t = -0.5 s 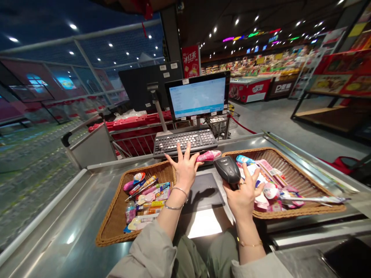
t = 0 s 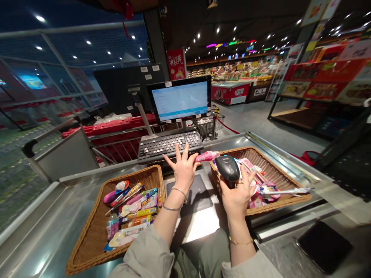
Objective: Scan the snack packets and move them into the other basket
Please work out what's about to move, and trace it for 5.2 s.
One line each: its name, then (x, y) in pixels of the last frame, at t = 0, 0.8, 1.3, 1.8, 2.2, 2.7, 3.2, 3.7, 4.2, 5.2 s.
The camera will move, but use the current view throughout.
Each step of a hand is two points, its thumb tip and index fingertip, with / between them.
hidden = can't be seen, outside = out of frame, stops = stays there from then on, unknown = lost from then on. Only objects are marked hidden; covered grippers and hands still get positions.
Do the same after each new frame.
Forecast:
black handheld barcode scanner: (228, 168) (261, 175) (232, 170) (189, 173) (172, 175) (163, 182) (165, 182) (167, 182) (168, 182) (171, 181)
pink candy bottle: (207, 156) (239, 178) stops
white and orange candy egg: (122, 185) (122, 185) (122, 185) (122, 185) (122, 185) (122, 185) (124, 190) (129, 191) (139, 188) (142, 188)
left hand: (199, 163)/(198, 155) (229, 160)/(227, 145) (187, 171)/(180, 156) (143, 188)/(133, 174) (125, 194)/(117, 182) (125, 191)/(119, 185) (125, 191)/(121, 187) (129, 196)/(125, 182) (136, 195)/(138, 182) (136, 192)/(143, 184)
right hand: (221, 178)/(231, 170) (248, 178)/(268, 177) (222, 179)/(239, 169) (187, 183)/(192, 174) (170, 186)/(174, 182) (163, 191)/(166, 189) (166, 191)/(168, 187) (168, 191)/(170, 186) (170, 192)/(171, 187) (172, 191)/(174, 188)

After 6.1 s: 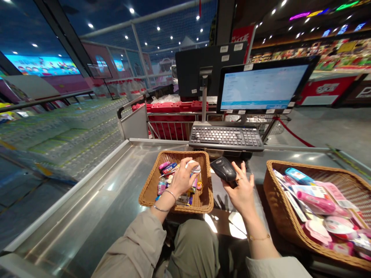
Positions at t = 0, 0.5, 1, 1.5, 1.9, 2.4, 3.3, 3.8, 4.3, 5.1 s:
black handheld barcode scanner: (224, 170) (224, 170) (225, 172) (226, 172) (226, 172) (227, 173) (231, 173) stops
white and orange candy egg: (194, 167) (197, 170) (196, 168) (198, 165) (199, 163) (203, 159) (215, 157) (218, 156) stops
left hand: (195, 173)/(197, 164) (195, 173)/(197, 162) (195, 172)/(196, 160) (194, 168)/(199, 160) (193, 164)/(200, 157) (197, 162)/(205, 154) (211, 159)/(216, 151) stops
right hand: (224, 180)/(225, 178) (225, 180)/(226, 177) (225, 182)/(226, 179) (227, 183)/(228, 180) (227, 184)/(228, 181) (229, 184)/(229, 181) (234, 185)/(234, 180) (235, 186)/(234, 180) stops

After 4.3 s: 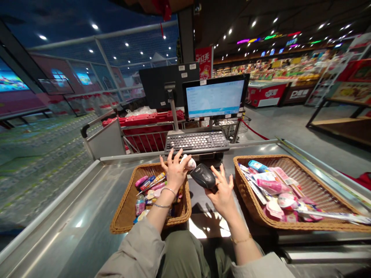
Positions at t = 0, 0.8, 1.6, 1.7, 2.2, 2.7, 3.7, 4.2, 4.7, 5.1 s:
black handheld barcode scanner: (203, 176) (204, 176) (206, 175) (206, 175) (222, 173) (237, 172) (286, 182) (318, 187) (240, 175) (206, 177)
white and orange candy egg: (190, 163) (190, 163) (190, 162) (190, 162) (198, 161) (209, 160) (245, 165) (271, 177) (305, 194) (305, 194)
left hand: (187, 166)/(190, 157) (185, 166)/(190, 157) (185, 167)/(190, 156) (185, 167)/(191, 156) (195, 164)/(199, 154) (207, 163)/(211, 152) (246, 168)/(254, 154) (273, 169)/(274, 149) (202, 181)/(197, 163) (167, 185)/(164, 170)
right hand: (208, 187)/(206, 182) (209, 187)/(207, 182) (209, 187)/(208, 181) (210, 186)/(209, 181) (223, 184)/(224, 177) (235, 182)/(242, 168) unknown

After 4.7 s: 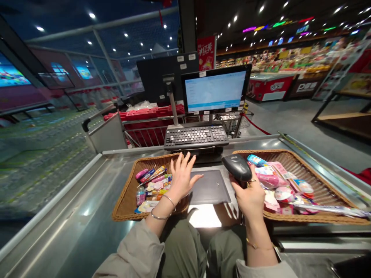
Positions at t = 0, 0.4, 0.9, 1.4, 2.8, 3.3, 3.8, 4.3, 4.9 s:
black handheld barcode scanner: (238, 168) (204, 170) (190, 168) (190, 168) (190, 169) (191, 169) (192, 169) (192, 169) (197, 167)
blue candy stick pack: (147, 176) (147, 176) (147, 176) (147, 176) (147, 176) (159, 173) (164, 177) (164, 174) (177, 159)
left hand: (200, 174)/(195, 156) (166, 177)/(163, 163) (159, 178)/(154, 165) (153, 178)/(154, 165) (143, 173)/(148, 174) (150, 176)/(157, 169) (152, 179)/(155, 179) (155, 175)/(157, 176) (170, 163)/(171, 160)
right hand: (233, 178)/(244, 165) (203, 179)/(205, 174) (190, 177)/(192, 174) (189, 177)/(191, 173) (191, 178)/(191, 174) (192, 178)/(192, 175) (192, 178)/(193, 173) (192, 178)/(193, 174) (198, 177)/(199, 174)

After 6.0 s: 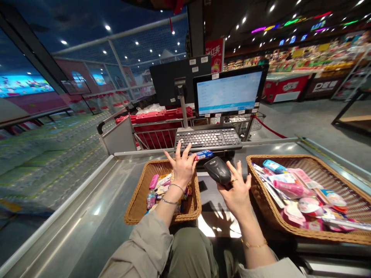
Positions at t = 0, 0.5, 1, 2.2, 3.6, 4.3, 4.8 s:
black handheld barcode scanner: (218, 171) (218, 171) (218, 171) (218, 171) (243, 169) (308, 176) (344, 188)
blue candy stick pack: (203, 155) (205, 155) (204, 154) (205, 155) (221, 157) (267, 162) (296, 167)
left hand: (197, 159)/(197, 156) (197, 159)/(197, 156) (197, 159)/(197, 156) (197, 159)/(198, 156) (210, 162)/(211, 157) (247, 162)/(251, 159) (281, 167)/(286, 165)
right hand: (220, 183)/(220, 176) (220, 183)/(220, 177) (221, 183)/(220, 176) (221, 183)/(220, 176) (241, 179)/(243, 173) (290, 181)/(330, 178) (318, 186)/(363, 192)

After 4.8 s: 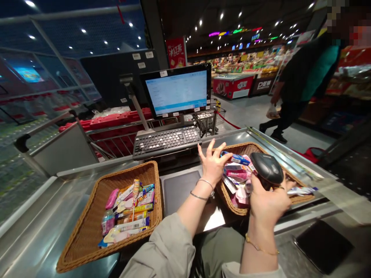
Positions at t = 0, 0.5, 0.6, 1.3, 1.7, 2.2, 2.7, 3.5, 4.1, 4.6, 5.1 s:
black handheld barcode scanner: (267, 169) (259, 168) (253, 167) (170, 181) (161, 184) (161, 185) (164, 184) (171, 181) (176, 180) (177, 179) (179, 179)
blue candy stick pack: (235, 158) hidden hidden hidden hidden hidden hidden (258, 194) stops
yellow-orange candy tube: (136, 188) (136, 188) (136, 188) (136, 188) (136, 188) (138, 187) (134, 186) (153, 172) (160, 168) (162, 167) (164, 167)
left hand: (229, 159)/(232, 156) (217, 168)/(212, 154) (210, 171)/(206, 157) (135, 197)/(126, 185) (139, 192)/(130, 183) (141, 193)/(134, 187) (124, 189)/(126, 190) (145, 176)/(145, 172) (152, 173)/(152, 169) (153, 172)/(154, 168) (155, 172)/(156, 168)
right hand: (251, 172)/(278, 169) (244, 173)/(269, 169) (240, 173)/(261, 167) (170, 192)/(173, 187) (162, 193)/(164, 191) (161, 194)/(164, 191) (167, 194)/(167, 190) (175, 193)/(174, 187) (180, 191)/(179, 185) (181, 190)/(180, 183) (183, 189)/(182, 183)

